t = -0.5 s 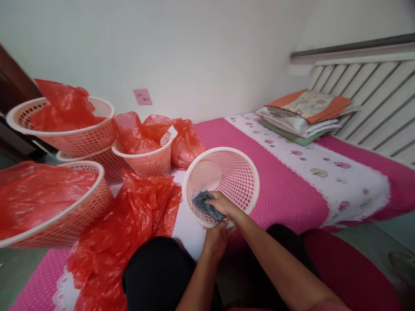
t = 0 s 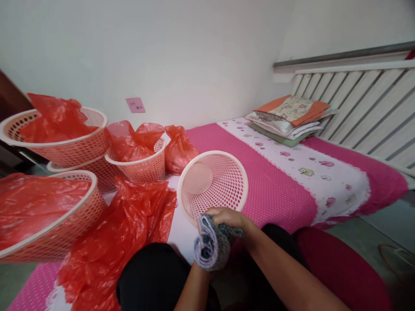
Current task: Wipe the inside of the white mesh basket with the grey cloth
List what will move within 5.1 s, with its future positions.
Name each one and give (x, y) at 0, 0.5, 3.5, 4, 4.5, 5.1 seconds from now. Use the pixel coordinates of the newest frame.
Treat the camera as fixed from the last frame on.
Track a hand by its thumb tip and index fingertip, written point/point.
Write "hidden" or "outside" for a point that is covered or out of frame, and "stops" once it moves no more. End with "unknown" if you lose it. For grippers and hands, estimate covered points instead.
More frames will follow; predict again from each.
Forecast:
white mesh basket: (214, 190) (214, 190) (200, 186) (204, 184) (209, 184) (212, 185)
grey knitted cloth: (223, 225) (259, 252) hidden hidden (223, 188) (200, 191)

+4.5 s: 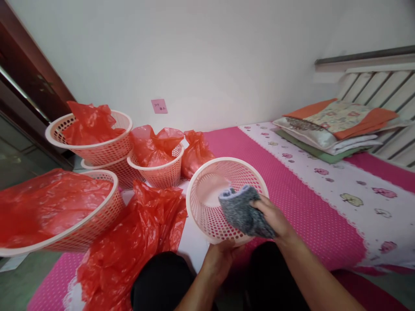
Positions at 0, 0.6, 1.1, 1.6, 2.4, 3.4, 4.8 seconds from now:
white mesh basket: (226, 200) (229, 202) (229, 202) (230, 201) (230, 201) (228, 200) (212, 196)
grey knitted cloth: (244, 212) (215, 205) (213, 205) (217, 202) (208, 202) (207, 202) (214, 234)
left hand: (236, 241)/(236, 231) (235, 242)/(235, 230) (235, 242)/(233, 232) (236, 242)/(234, 234) (236, 241)/(233, 232) (234, 241)/(233, 231) (219, 233)/(217, 228)
right hand: (246, 200)/(239, 199) (229, 216)/(225, 212) (217, 205)/(217, 206) (218, 199)/(222, 196) (218, 211)/(213, 204) (205, 207)/(208, 203) (220, 249)/(209, 236)

